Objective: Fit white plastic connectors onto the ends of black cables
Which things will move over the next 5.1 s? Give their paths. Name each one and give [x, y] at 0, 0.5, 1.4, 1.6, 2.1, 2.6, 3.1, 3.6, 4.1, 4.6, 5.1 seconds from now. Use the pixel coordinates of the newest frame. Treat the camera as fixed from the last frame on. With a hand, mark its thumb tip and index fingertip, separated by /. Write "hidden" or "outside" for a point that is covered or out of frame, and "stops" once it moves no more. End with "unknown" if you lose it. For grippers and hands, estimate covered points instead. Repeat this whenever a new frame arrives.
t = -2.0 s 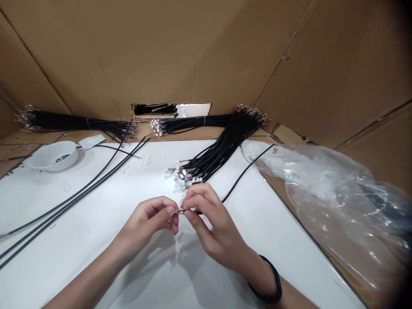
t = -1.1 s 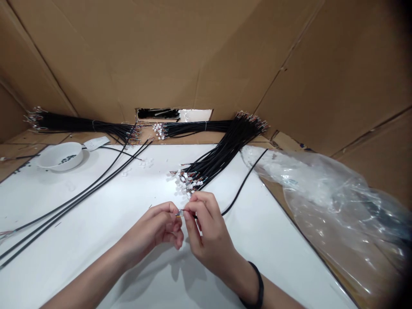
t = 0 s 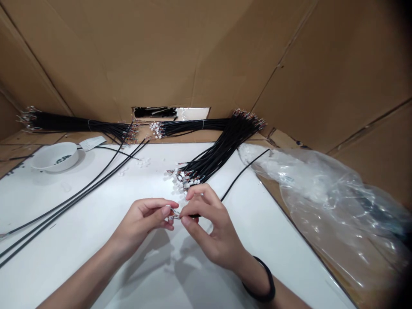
black cable: [225, 196] [231, 198] [234, 201] [234, 203] [236, 202] [234, 200] [235, 202] [233, 202] [231, 201] [232, 202] [226, 202]
left hand: [173, 207]/[178, 207] [172, 204]/[175, 214] [172, 209]/[164, 194] [172, 210]/[168, 196] [176, 212]/[179, 213] [175, 211]/[180, 225] [179, 216]/[181, 232] [177, 216]/[179, 230] [176, 212]/[176, 227] [177, 213]/[175, 231] [176, 213]/[172, 233]
right hand: [187, 218]/[182, 221] [188, 206]/[185, 210] [183, 214]/[180, 213] [185, 212]/[181, 213] [189, 209]/[187, 211] [192, 210]/[190, 212] [189, 213]/[185, 217] [192, 213]/[189, 220] [188, 216]/[184, 211] [191, 213]/[185, 217] [194, 217]/[185, 220]

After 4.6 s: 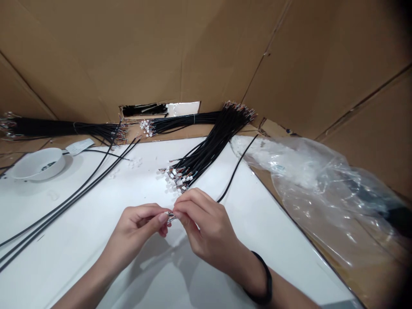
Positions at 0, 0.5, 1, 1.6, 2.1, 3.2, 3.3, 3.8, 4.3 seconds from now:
small white plastic connector: [168, 219] [166, 218] [166, 220] hidden hidden [158, 208] stops
left hand: [168, 213]/[167, 231] [167, 213]/[164, 233] [167, 214]/[168, 232] [169, 215]/[165, 235] [169, 216]/[168, 234] [160, 206]/[163, 215] [160, 205]/[165, 215] [163, 208]/[164, 216] [163, 207]/[163, 213]
right hand: [181, 212]/[175, 216] [184, 215]/[177, 219] [184, 217]/[176, 223] [182, 218]/[175, 223] [180, 218]/[175, 225] [177, 211]/[172, 205] [176, 210]/[172, 207] [178, 206]/[174, 206] [178, 205]/[173, 204]

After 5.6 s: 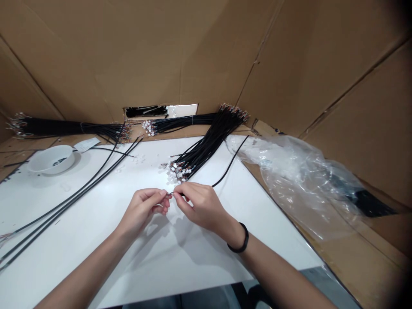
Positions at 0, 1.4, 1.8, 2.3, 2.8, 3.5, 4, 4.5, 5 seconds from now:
black cable: [220, 180] [214, 178] stops
small white plastic connector: [167, 194] [170, 195] [171, 196] [169, 196] [169, 196] [166, 196] [168, 196] [171, 201] [169, 199]
left hand: [168, 191]/[170, 203] [169, 193]/[172, 204] [171, 193]/[171, 206] [170, 193]/[167, 207] [171, 195]/[169, 207] [168, 194]/[169, 207] [170, 196]/[171, 212] [170, 206]/[180, 199] [170, 203]/[178, 200]

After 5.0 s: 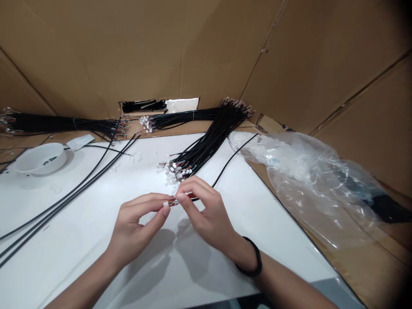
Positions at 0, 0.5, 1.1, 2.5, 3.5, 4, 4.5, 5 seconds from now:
black cable: [216, 181] [214, 179] [221, 185] [225, 187] [212, 181] stops
left hand: [167, 208]/[175, 206] [166, 211]/[173, 209] [165, 206]/[166, 199] [169, 202]/[170, 211] [168, 203]/[165, 211] [169, 202]/[168, 213] stops
right hand: [180, 195]/[178, 200] [179, 198]/[178, 205] [175, 201]/[175, 209] [178, 202]/[174, 204] [184, 204]/[178, 211] [186, 203]/[179, 209] [181, 203]/[182, 213] [179, 205]/[178, 217]

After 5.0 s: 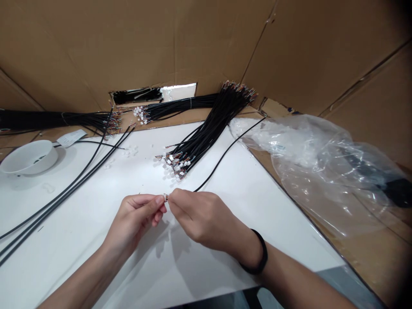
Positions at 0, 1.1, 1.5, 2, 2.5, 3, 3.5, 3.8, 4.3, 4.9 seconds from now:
black cable: [210, 175] [210, 176] [209, 177] [213, 174] [224, 179] [222, 182] [222, 183] [221, 179] [217, 176] [213, 171]
small white plastic connector: [164, 197] [162, 197] [163, 198] [162, 196] [157, 191] [155, 192] [156, 193] [157, 192] [158, 194] [161, 196]
left hand: [166, 198]/[166, 210] [164, 194]/[162, 209] [166, 198]/[166, 208] [163, 195]/[164, 206] [160, 198]/[163, 195] [158, 198]/[162, 198] [156, 200]/[159, 202] [160, 194]/[162, 195] [162, 193]/[160, 189] [165, 193]/[162, 186]
right hand: [176, 202]/[176, 213] [176, 199]/[171, 199] [174, 197]/[169, 200] [172, 201]/[169, 194] [173, 198]/[174, 199] [172, 200]/[172, 203] [172, 203]/[170, 205] [172, 199]/[172, 201] [172, 197]/[168, 198] [172, 190]/[169, 195]

